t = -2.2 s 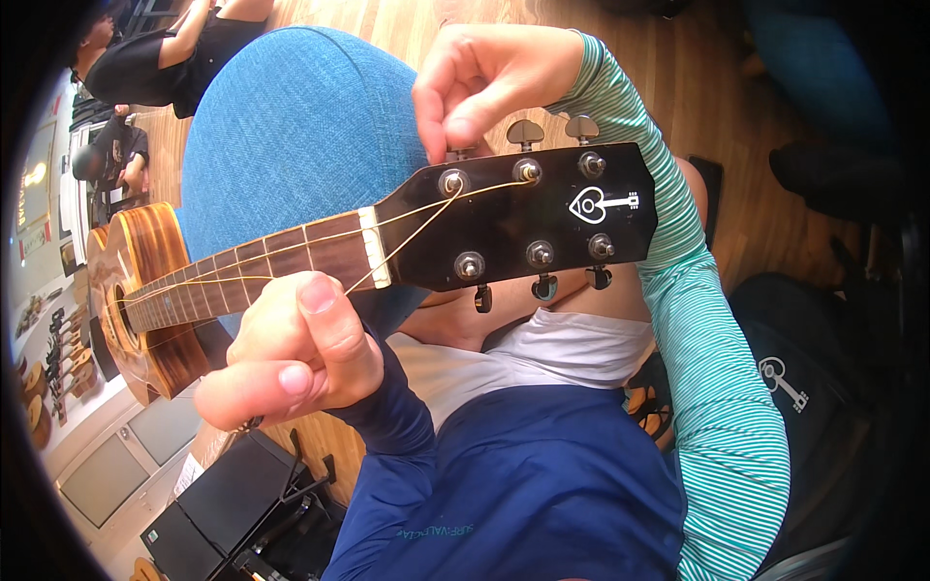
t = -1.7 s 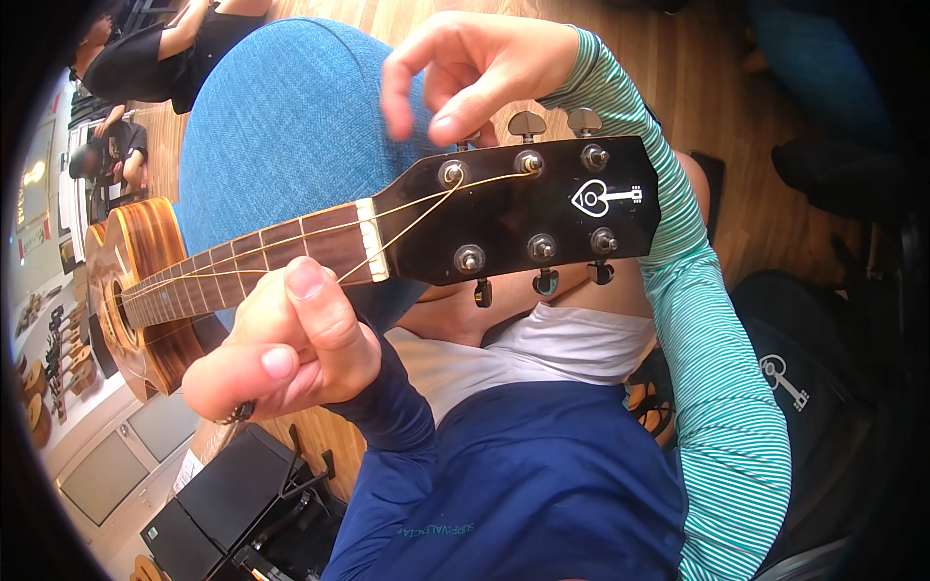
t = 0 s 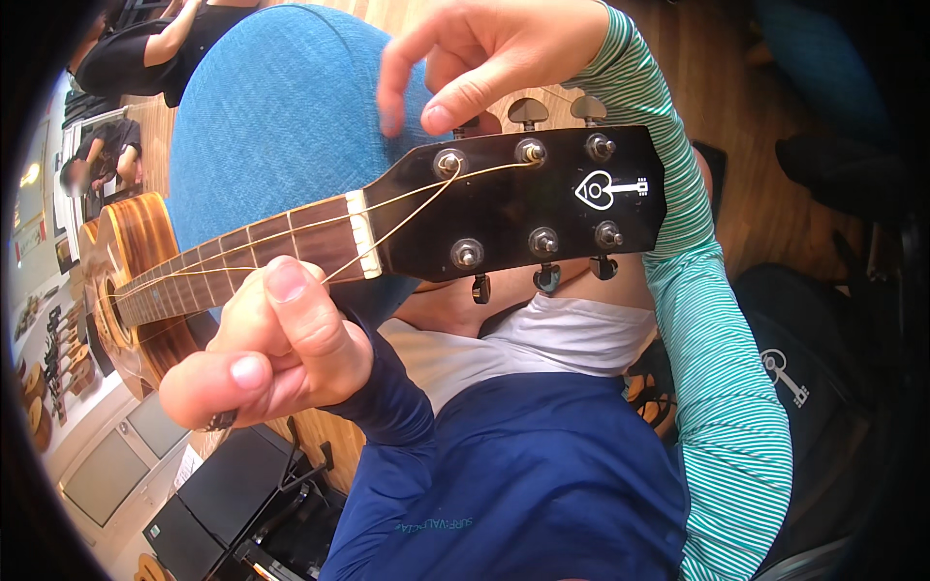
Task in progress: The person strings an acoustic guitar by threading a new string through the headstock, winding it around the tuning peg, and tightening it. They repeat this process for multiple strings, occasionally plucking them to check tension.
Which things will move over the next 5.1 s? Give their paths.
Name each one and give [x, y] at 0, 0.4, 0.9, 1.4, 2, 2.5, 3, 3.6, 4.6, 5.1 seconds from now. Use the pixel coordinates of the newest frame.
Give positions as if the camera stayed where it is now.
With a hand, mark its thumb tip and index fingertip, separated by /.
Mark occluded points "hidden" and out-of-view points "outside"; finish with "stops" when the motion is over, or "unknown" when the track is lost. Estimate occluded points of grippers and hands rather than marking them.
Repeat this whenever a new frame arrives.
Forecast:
wooden acoustic guitar: [211, 273] [211, 273] [211, 273] [211, 273] [211, 273] [211, 273] [211, 273] [211, 273] [127, 323] [120, 316]
bronze guitar string: [366, 253] [365, 254] [362, 255] [358, 256] [361, 254] [361, 257] [357, 253] [357, 260] [185, 417] hidden
left hand: [276, 260]/[215, 357] [280, 258]/[217, 359] [278, 257]/[214, 360] [274, 258]/[203, 363] [267, 261]/[190, 365] [266, 255]/[194, 362] [262, 253]/[192, 364] [246, 252]/[188, 358] [208, 372]/[184, 364] [109, 487]/[83, 498]
right hand: [439, 138]/[419, 140] [442, 137]/[423, 132] [451, 139]/[422, 133] [466, 128]/[431, 130] [449, 145]/[419, 138] [444, 138]/[439, 138] [431, 122]/[416, 132] [435, 131]/[402, 120] [571, 112]/[480, 27] [606, 119]/[554, 43]

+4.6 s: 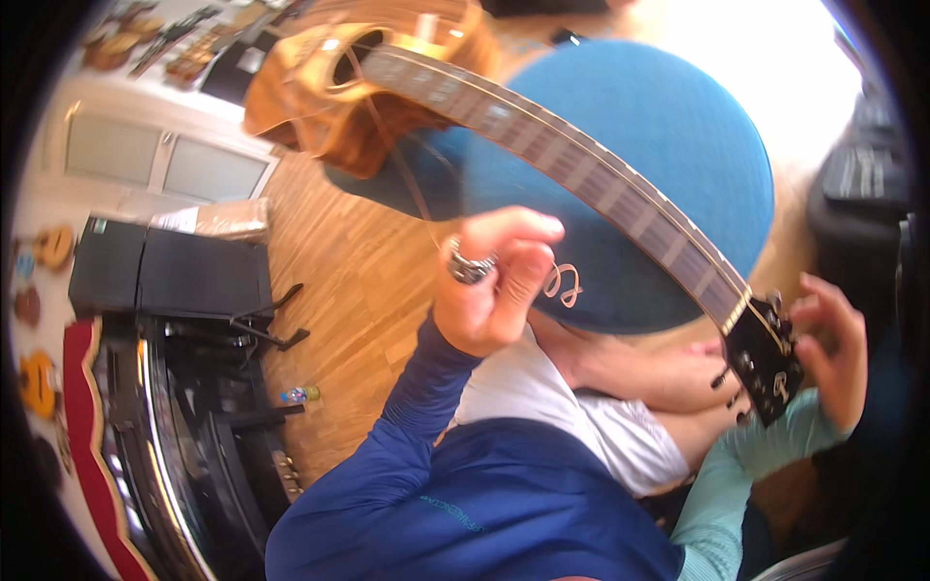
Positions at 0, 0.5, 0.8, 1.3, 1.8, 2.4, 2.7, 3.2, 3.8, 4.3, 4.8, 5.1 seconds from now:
wooden acoustic guitar: [472, 106] [373, 76] [427, 77] [341, 88] stops
left hand: [540, 251]/[531, 218] [327, 174]/[273, 102] unknown
right hand: [799, 349]/[808, 281] [787, 357]/[806, 304] [789, 347]/[801, 309] [791, 325]/[805, 270] [425, 88]/[433, 68] [347, 89]/[368, 78] [345, 90]/[360, 86] [353, 113]/[366, 85] [340, 124]/[353, 139] [237, 98]/[274, 148] unknown

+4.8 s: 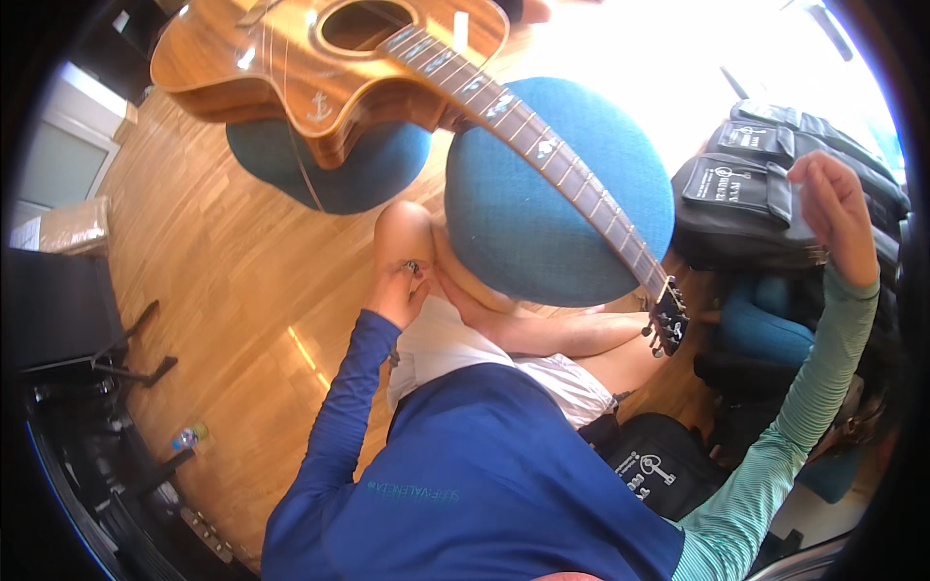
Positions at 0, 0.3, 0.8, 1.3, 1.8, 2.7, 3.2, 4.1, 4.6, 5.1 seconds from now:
wooden acoustic guitar: [458, 80] [458, 80] [458, 80] [458, 80] [517, 134] [480, 194] [446, 181] [346, 159] [359, 154] [355, 151]
bronze guitar string: hidden hidden hidden hidden hidden [627, 237] [627, 244] [612, 242] stops
left hand: [427, 283]/[421, 275] [429, 296]/[425, 285] [425, 273]/[418, 282] [361, 230]/[419, 287] [399, 226]/[451, 278] [606, 210]/[610, 190] [621, 226]/[608, 209] [622, 193]/[599, 194] [623, 193]/[600, 193] [616, 189]/[597, 190]
right hand: [811, 159]/[795, 181] [749, 101]/[746, 106] [661, 149]/[660, 147] [685, 265]/[682, 252] [692, 306]/[683, 307] [666, 327]/[658, 314] [683, 311]/[669, 299] [663, 285]/[649, 278] [658, 279]/[647, 261] [654, 278]/[647, 271]

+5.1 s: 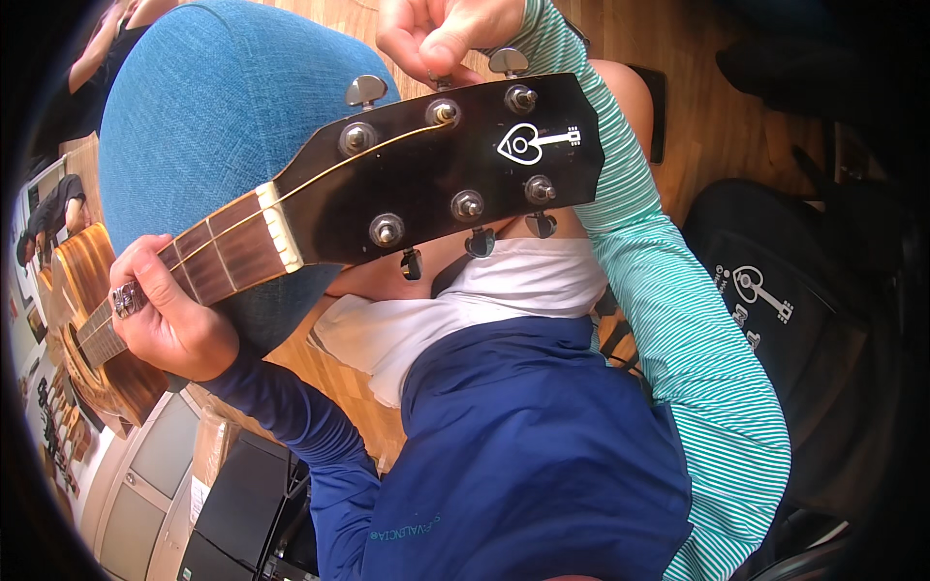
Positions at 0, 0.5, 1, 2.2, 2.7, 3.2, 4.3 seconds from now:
wooden acoustic guitar: [211, 256] [197, 249] [181, 259] [191, 300] [215, 267] [193, 268] [186, 282]
bronze guitar string: [240, 222] [234, 214] [215, 227] [222, 251] [248, 235] [256, 226] [258, 232]
metal tuning peg: [440, 76] [447, 66] [431, 69] [427, 87] [422, 95] [449, 97] [445, 104]
left hand: [135, 252]/[161, 233] [132, 247]/[156, 236] [126, 258]/[144, 244] [135, 310]/[163, 269] [151, 190]/[186, 215] [147, 190]/[190, 216] [158, 197]/[179, 210]
right hand: [428, 82]/[412, 80] [419, 73]/[395, 66] [452, 73]/[393, 73] [397, 96]/[375, 91] [444, 99]/[389, 101] [437, 80]/[394, 88] [425, 103]/[388, 98]

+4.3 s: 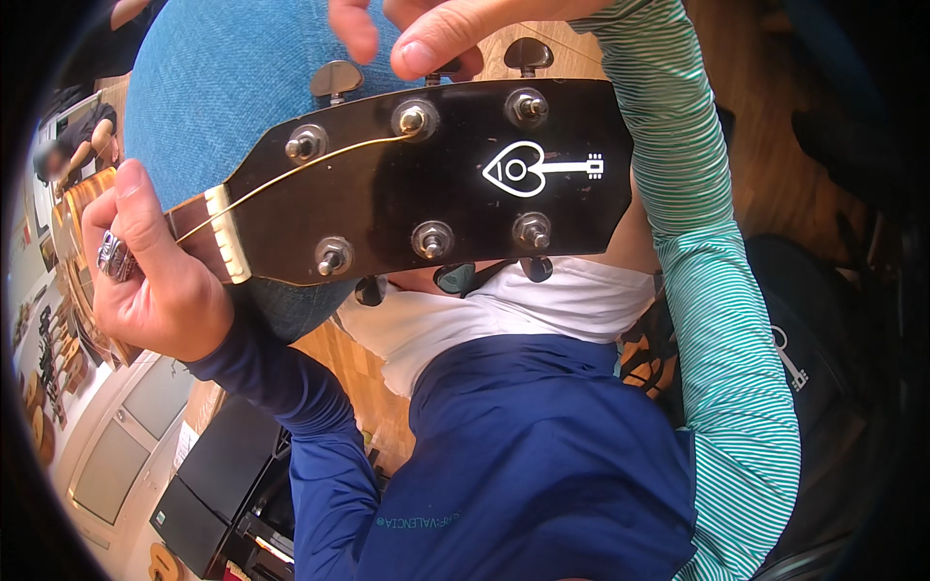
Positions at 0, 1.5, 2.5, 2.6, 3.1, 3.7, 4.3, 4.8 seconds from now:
left hand: [131, 163]/[153, 177] [134, 150]/[160, 169] [141, 159]/[161, 171] [139, 158]/[160, 169] [144, 171]/[172, 184] [152, 158]/[185, 197] [155, 153]/[185, 196] [155, 163]/[188, 204]
right hand: [417, 66]/[386, 62] [448, 79]/[398, 60] [446, 77]/[403, 76] [452, 73]/[412, 75] [445, 76]/[400, 71] [443, 62]/[398, 69] [422, 77]/[419, 81] [419, 97]/[400, 94]

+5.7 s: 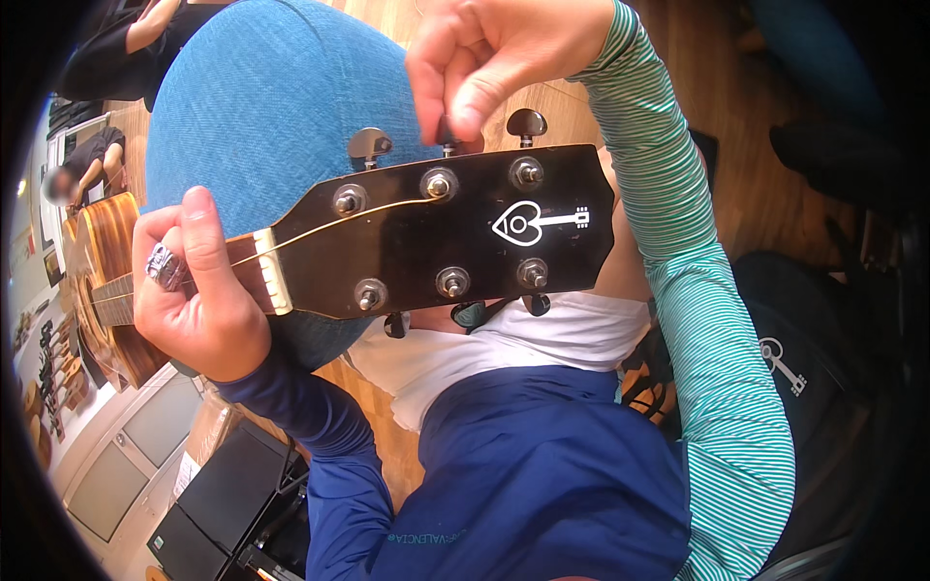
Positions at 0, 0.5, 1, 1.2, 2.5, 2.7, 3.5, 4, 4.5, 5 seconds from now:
wooden acoustic guitar: [244, 270] [243, 276] [245, 268] [243, 278] [101, 344] [102, 339] [103, 340] [119, 319] stops
bronze guitar string: [269, 251] [267, 257] [270, 249] [269, 259] [248, 243] [248, 236] [254, 238] [271, 228] [263, 241] [266, 241]
metal tuning peg: [448, 132] [443, 143] [447, 136] [458, 145] [445, 111] [463, 102] [466, 103] [472, 107] [444, 122] [448, 124]
left hand: [200, 197]/[229, 246] [198, 202]/[227, 250] [200, 196]/[228, 245] [200, 198]/[229, 245] [204, 196]/[203, 259] [203, 192]/[206, 264] [208, 191]/[209, 264] [216, 193]/[216, 257] [205, 195]/[206, 269] [208, 194]/[207, 267]
right hand: [457, 141]/[428, 142] [441, 144]/[424, 150] [455, 144]/[416, 146] [452, 136]/[429, 149] [436, 113]/[434, 102] [471, 105]/[455, 93] [450, 116]/[471, 97] [473, 122]/[468, 101] [454, 138]/[422, 120] [464, 136]/[430, 122]

